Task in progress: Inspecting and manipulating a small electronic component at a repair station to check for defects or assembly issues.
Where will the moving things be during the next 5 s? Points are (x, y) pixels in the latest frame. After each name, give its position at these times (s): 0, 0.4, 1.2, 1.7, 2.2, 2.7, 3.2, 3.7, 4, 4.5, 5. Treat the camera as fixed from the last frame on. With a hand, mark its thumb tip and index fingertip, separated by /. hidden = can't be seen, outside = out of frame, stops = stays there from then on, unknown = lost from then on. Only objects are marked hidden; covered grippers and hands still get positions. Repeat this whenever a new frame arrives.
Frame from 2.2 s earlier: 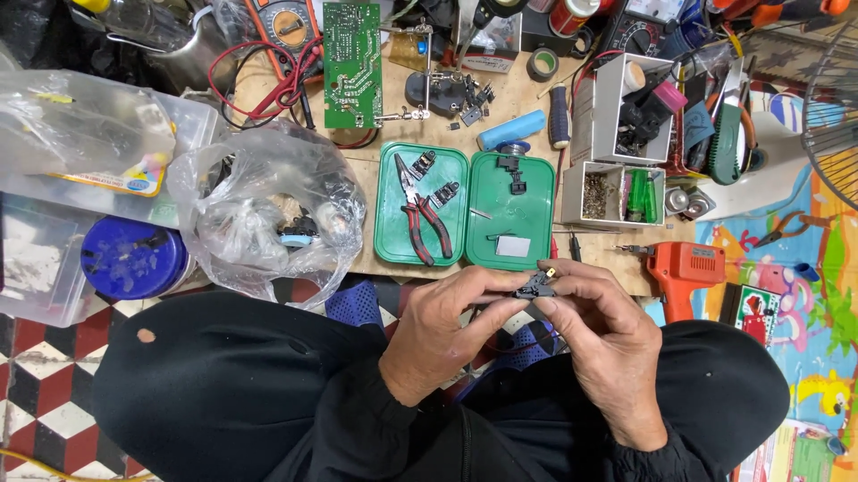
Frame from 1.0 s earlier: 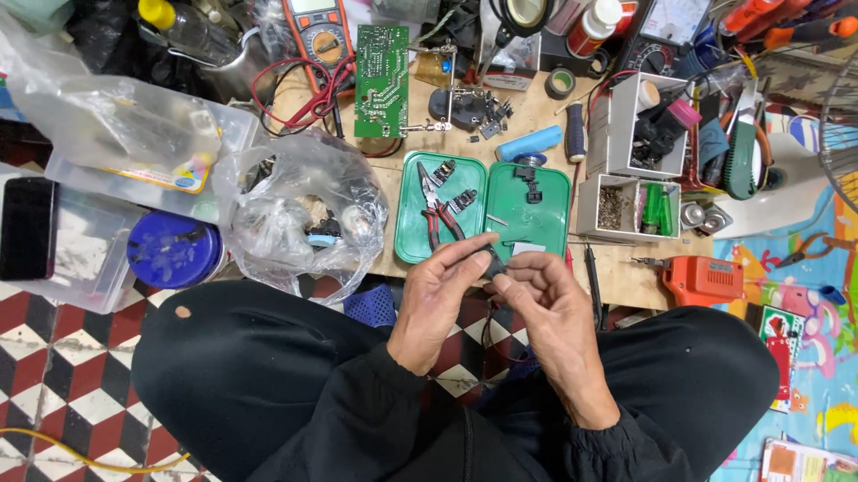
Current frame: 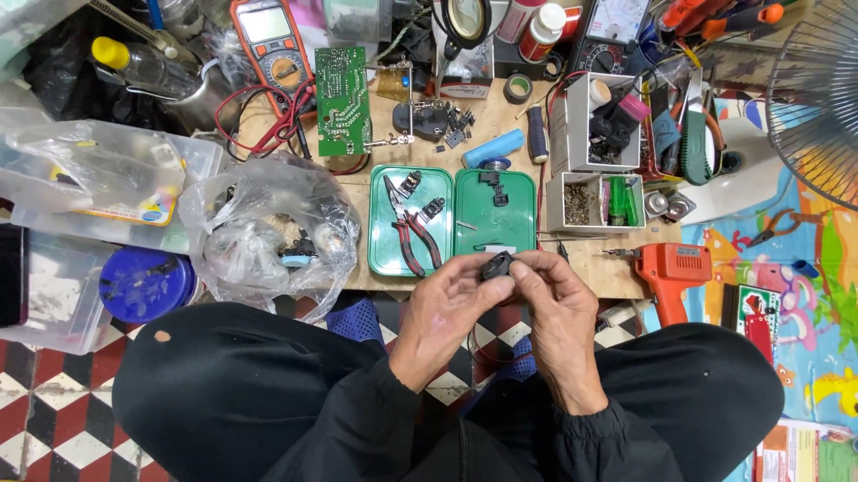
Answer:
small black plastic switch component: (496, 266) (501, 275) (526, 267) (549, 269) (537, 270) (524, 269) (520, 272) (524, 279) (523, 281) (526, 283) (523, 273)
left hand: (511, 292)/(497, 261) (501, 296)/(507, 256) (520, 287)/(521, 253) (538, 294)/(551, 235) (524, 290)/(536, 250) (508, 284)/(519, 263) (505, 287)/(517, 259) (507, 291)/(522, 264) (508, 292)/(522, 266) (516, 294)/(527, 265) (517, 290)/(521, 258)
right hand: (519, 267)/(515, 257) (526, 292)/(529, 276) (537, 294)/(538, 263) (556, 292)/(569, 265) (547, 296)/(554, 266) (534, 294)/(539, 260) (532, 300)/(533, 265) (535, 303)/(528, 276) (535, 303)/(529, 285) (537, 307)/(533, 289) (540, 299)/(530, 274)

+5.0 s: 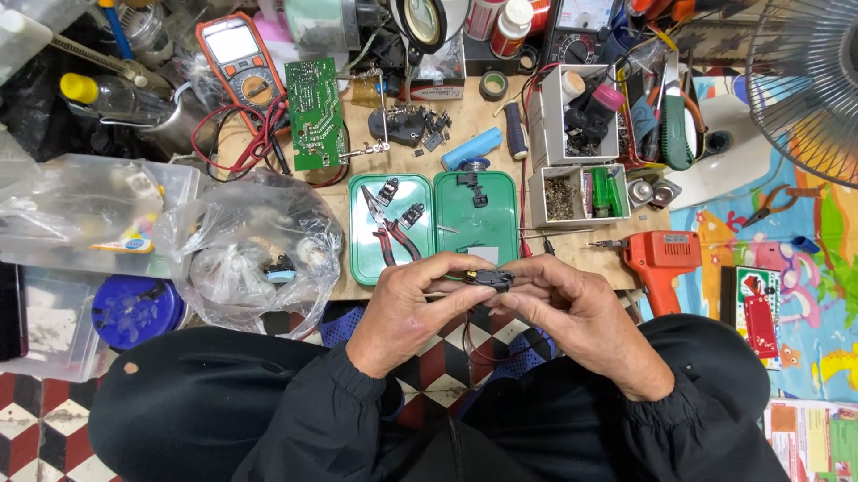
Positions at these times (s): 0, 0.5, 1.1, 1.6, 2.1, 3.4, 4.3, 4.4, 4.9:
small black plastic switch component: (492, 278) (483, 264) (477, 259) (482, 255) (480, 256) (479, 257) (477, 257) (478, 257) (472, 253)
left hand: (485, 297)/(489, 264) (481, 288)/(482, 239) (463, 267)/(463, 246) (457, 264)/(456, 240) (456, 265)/(450, 249) (462, 270)/(462, 254) (459, 270)/(448, 238) (459, 270)/(449, 238) (451, 267)/(450, 252)
right hand: (512, 304)/(501, 279) (504, 265)/(495, 267) (499, 265)/(491, 247) (503, 260)/(498, 242) (501, 260)/(495, 243) (517, 253)/(505, 236) (496, 263)/(491, 248) (497, 263)/(492, 245) (494, 266)/(491, 253)

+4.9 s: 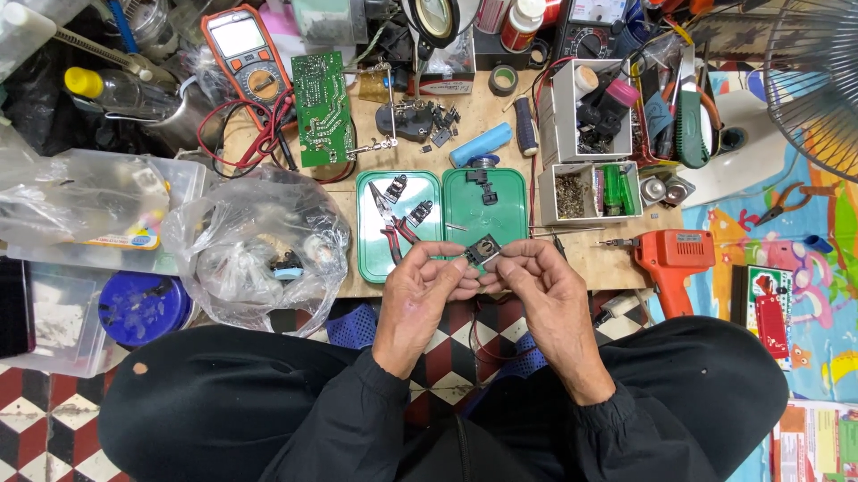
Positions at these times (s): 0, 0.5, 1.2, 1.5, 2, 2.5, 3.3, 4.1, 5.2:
left hand: (461, 264)/(460, 248) (470, 270)/(464, 253) (473, 273)/(465, 257) (474, 276)/(467, 263) (471, 276)/(465, 267) (472, 275)/(466, 267) (471, 279)/(460, 269) (472, 280)/(463, 270) (463, 273)/(460, 261)

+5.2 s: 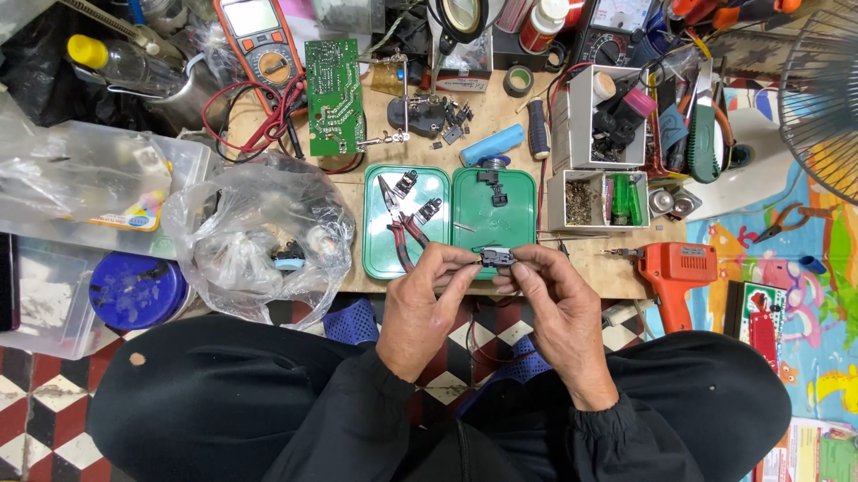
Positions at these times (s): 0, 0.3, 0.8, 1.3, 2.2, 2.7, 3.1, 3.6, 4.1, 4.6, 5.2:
left hand: (477, 270)/(475, 257) (477, 271)/(471, 259) (489, 278)/(478, 267) (493, 281)/(479, 270) (502, 283)/(498, 248) (500, 284)/(497, 250) (503, 284)/(499, 252) (501, 284)/(493, 255) (507, 289)/(498, 258) (497, 278)/(489, 249) (472, 262)/(476, 255)

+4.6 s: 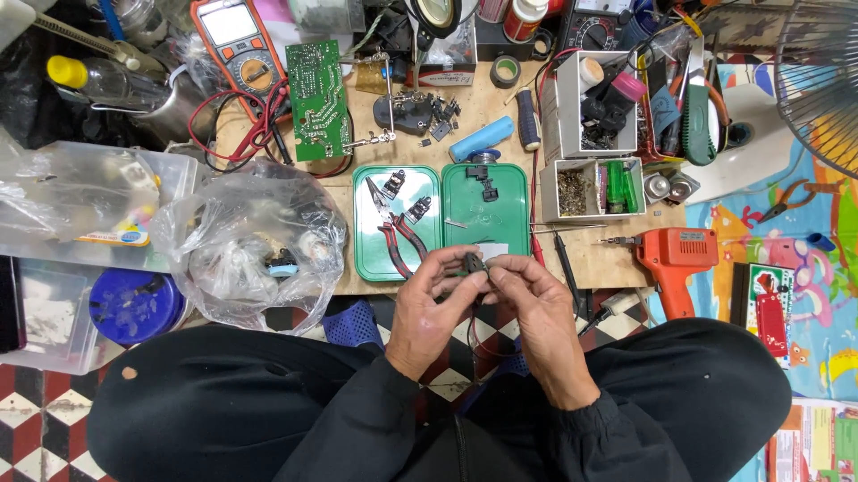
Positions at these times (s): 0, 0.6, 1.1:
small black plastic switch component: (475, 265) (478, 262) (485, 246)
left hand: (485, 278)/(477, 249) (461, 263)/(466, 256) (471, 256)/(467, 227)
right hand: (497, 271)/(490, 264) (491, 265)/(493, 252) (504, 244)/(505, 236)

